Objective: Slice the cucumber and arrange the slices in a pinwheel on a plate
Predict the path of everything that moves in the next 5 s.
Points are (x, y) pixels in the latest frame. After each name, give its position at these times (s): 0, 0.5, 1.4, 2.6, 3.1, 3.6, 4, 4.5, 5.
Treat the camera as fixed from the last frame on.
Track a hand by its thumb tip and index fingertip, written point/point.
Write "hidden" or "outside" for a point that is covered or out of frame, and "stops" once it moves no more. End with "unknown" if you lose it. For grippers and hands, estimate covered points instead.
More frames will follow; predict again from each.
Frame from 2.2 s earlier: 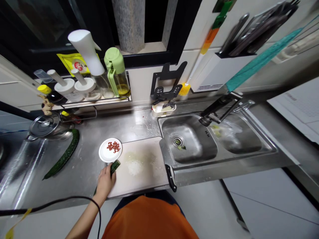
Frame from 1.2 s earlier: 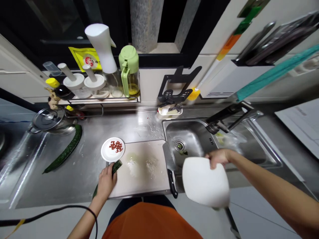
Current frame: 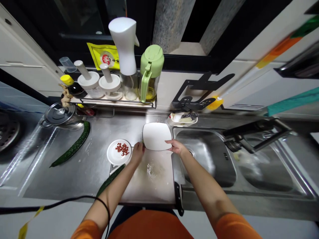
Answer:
cucumber with trimmed end: (109, 181) (109, 181) (109, 181) (109, 182) (111, 180) (116, 182) (140, 178) stops
black-handled kitchen knife: (177, 183) (177, 183) (177, 183) (177, 183) (177, 183) (177, 183) (178, 178) (176, 178) (162, 175)
left hand: (142, 142)/(143, 142) (142, 158)/(143, 157) (150, 182)/(149, 182) (117, 180)/(114, 171) (120, 177)/(119, 168) (126, 179)/(127, 169) (148, 177)/(150, 167) (149, 177)/(151, 165) (149, 176)/(152, 168)

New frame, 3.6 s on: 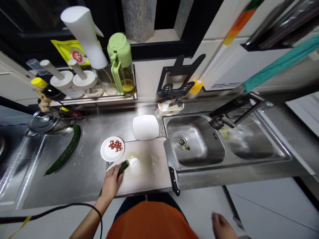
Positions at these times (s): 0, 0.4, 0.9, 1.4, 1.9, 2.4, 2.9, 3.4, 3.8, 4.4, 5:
cucumber with trimmed end: (113, 177) (135, 170) (135, 169) (136, 170) (132, 167) (134, 172) (134, 171) stops
black-handled kitchen knife: (171, 167) (171, 163) (169, 163) (156, 162) (155, 162) (154, 161) (152, 160) (155, 170) stops
left hand: (122, 173)/(122, 164) (143, 167)/(144, 157) (144, 166)/(145, 156) (144, 166)/(146, 158) (141, 161)/(140, 154) (144, 166)/(143, 158) (144, 165)/(146, 159) stops
right hand: (202, 197)/(203, 206) (169, 171)/(170, 167) (173, 177)/(172, 171) (164, 175)/(159, 168) (163, 174)/(159, 167) (160, 171)/(157, 167) (161, 169)/(153, 164) (169, 183)/(158, 173) (169, 184)/(159, 174) (170, 181)/(158, 173) (168, 180)/(158, 174)

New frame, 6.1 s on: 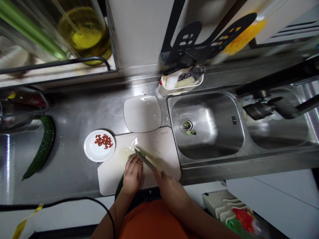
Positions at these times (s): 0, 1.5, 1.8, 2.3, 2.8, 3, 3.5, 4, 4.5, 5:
black-handled kitchen knife: (151, 165) (152, 164) (156, 172) (156, 173) (154, 171) (153, 169) (151, 167) (149, 163) (147, 161) (154, 161)
thin round cucumber slice: hidden hidden hidden hidden hidden hidden (142, 154) (143, 153) (145, 152) (149, 150)
right hand: (164, 179)/(155, 171) (166, 178)/(155, 168) (172, 188)/(160, 177) (174, 190)/(160, 178) (171, 187)/(159, 177) (169, 185)/(159, 178) (165, 181)/(156, 174) (160, 175)/(153, 170) (156, 170)/(150, 167) (167, 177)/(157, 169)

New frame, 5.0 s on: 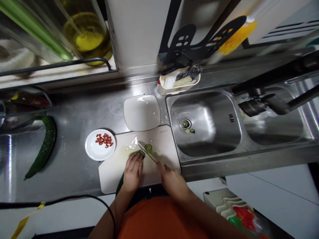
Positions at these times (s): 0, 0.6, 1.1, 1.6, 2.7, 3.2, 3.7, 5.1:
black-handled kitchen knife: (154, 159) (155, 170) (155, 169) (153, 167) (150, 161) (148, 159) (153, 165) (154, 168)
right hand: (167, 174)/(158, 166) (170, 185)/(159, 176) (170, 183)/(159, 176) (167, 180)/(159, 175) (160, 170)/(154, 168) (157, 167)/(151, 166) (168, 180)/(158, 172) (169, 182)/(159, 176)

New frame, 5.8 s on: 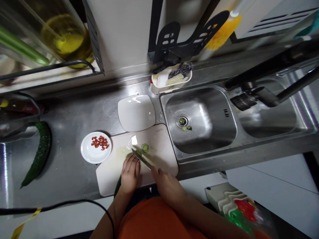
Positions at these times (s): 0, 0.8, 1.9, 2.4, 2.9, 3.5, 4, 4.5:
black-handled kitchen knife: (149, 165) (146, 160) (152, 171) (152, 170) (151, 169) (150, 167) (148, 164) (146, 161)
right hand: (161, 176)/(153, 173) (154, 169)/(149, 167) (168, 184)/(158, 178) (168, 184)/(158, 178) unknown

